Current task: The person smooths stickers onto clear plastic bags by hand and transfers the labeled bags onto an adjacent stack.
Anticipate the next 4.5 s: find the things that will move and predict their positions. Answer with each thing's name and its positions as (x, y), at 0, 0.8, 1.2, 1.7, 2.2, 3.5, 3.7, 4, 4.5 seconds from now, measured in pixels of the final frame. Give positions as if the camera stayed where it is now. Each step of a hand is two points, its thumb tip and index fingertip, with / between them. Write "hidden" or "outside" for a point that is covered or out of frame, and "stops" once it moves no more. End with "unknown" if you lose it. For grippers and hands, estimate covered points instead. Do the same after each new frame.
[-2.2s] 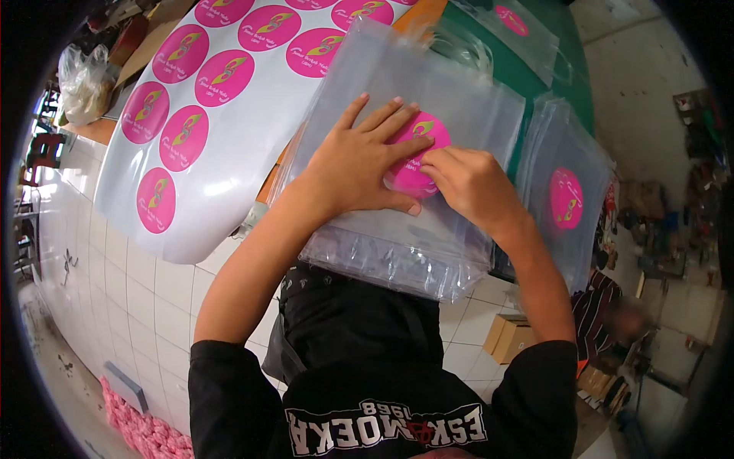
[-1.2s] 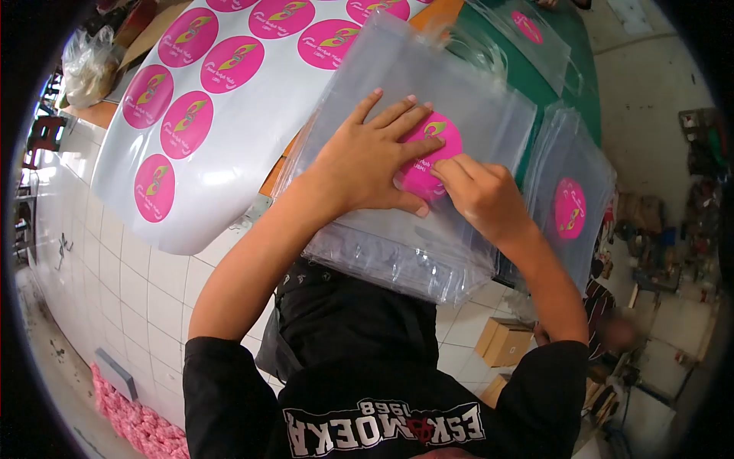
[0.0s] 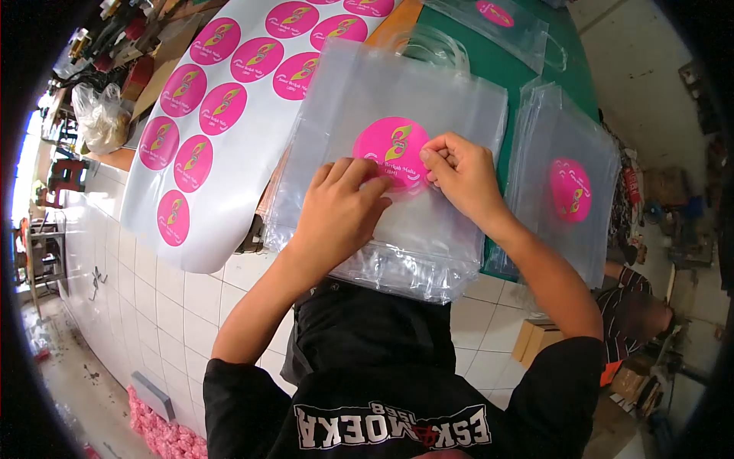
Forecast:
left hand: (385, 207)/(390, 185) (396, 205)/(388, 160) (396, 206)/(390, 161) unknown
right hand: (422, 152)/(425, 154) (408, 172)/(410, 175) (407, 171)/(405, 168) (407, 171)/(409, 169) (413, 149)/(412, 162) (385, 130)/(389, 131) (382, 141)/(387, 143) (383, 130)/(387, 133) (379, 154)/(382, 152)

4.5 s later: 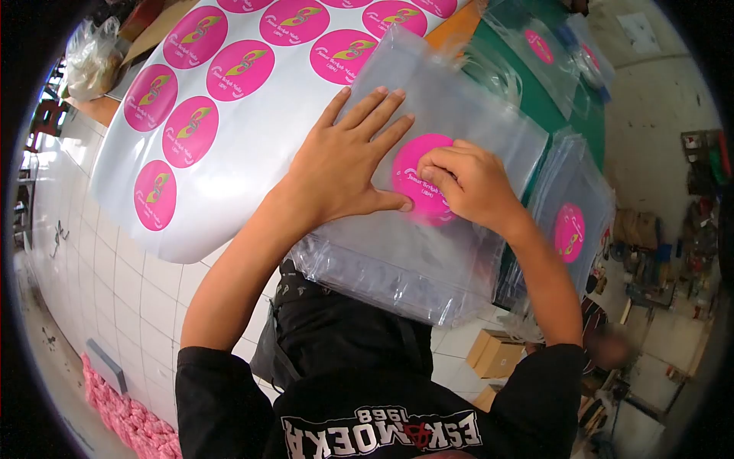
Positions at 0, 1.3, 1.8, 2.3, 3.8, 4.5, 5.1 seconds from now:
right hand: (424, 173)/(424, 170) (422, 161)/(424, 157) (429, 161)/(427, 155) (429, 166)/(421, 156) (459, 166)/(458, 139) (428, 170)/(427, 167) (424, 154)/(426, 155)

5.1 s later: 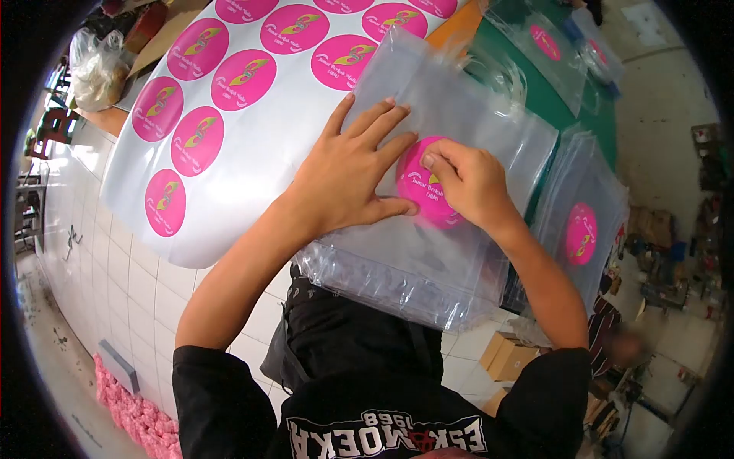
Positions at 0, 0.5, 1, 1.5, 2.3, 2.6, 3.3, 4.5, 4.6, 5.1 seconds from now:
right hand: (428, 156)/(430, 158) (425, 168)/(428, 167) (427, 166)/(427, 165) (487, 186)/(480, 177) (481, 211)/(489, 188) (480, 212)/(487, 193) (450, 200)/(456, 194) (450, 206)/(457, 203) (453, 206)/(462, 205) (454, 223)/(459, 227)

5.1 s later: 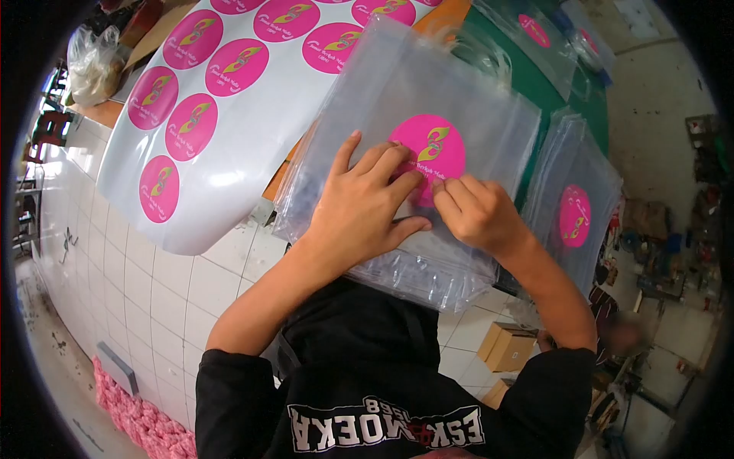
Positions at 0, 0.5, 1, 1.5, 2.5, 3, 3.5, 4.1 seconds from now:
clear plastic bag with pink sticker: (419, 162) (419, 162) (419, 162) (419, 162) (419, 162) (419, 162) (421, 157) (426, 130)
right hand: (445, 200)/(450, 203) (444, 196)/(450, 199) (445, 188)/(453, 191) (446, 188)/(451, 187) (428, 197)/(425, 168) (473, 135)/(487, 95) (513, 168)/(528, 185) (531, 149)/(543, 128)

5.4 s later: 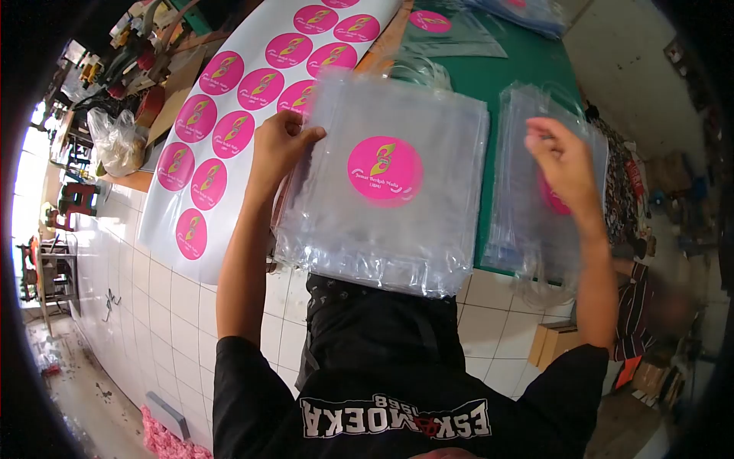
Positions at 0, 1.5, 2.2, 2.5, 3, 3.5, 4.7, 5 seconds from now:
left hand: (321, 130)/(301, 121) (331, 134)/(304, 108) (364, 156)/(367, 125) (358, 151)/(366, 127) stops
right hand: (530, 138)/(532, 120) (473, 127)/(484, 106) (366, 175)/(369, 178) (361, 179)/(366, 180) (363, 177)/(367, 179) (368, 180)/(372, 180) (370, 184)/(374, 185) (366, 189)/(371, 192)

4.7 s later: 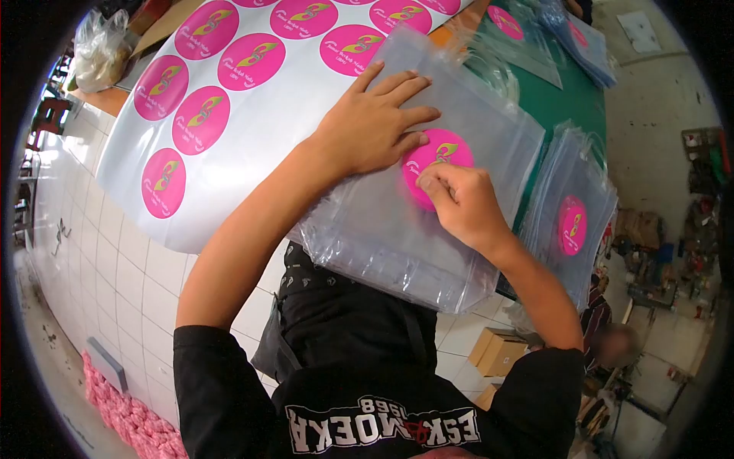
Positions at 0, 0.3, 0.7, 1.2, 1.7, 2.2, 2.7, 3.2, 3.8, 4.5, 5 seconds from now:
right hand: (424, 180)/(423, 181) (420, 185)/(420, 188) (426, 178)/(432, 180) (420, 192)/(429, 191) (423, 189)/(430, 187) (421, 182)/(428, 181) (416, 206)/(423, 165) (417, 210)/(420, 170) (428, 173)/(436, 172) (426, 189)/(432, 188) (424, 190)/(429, 190)

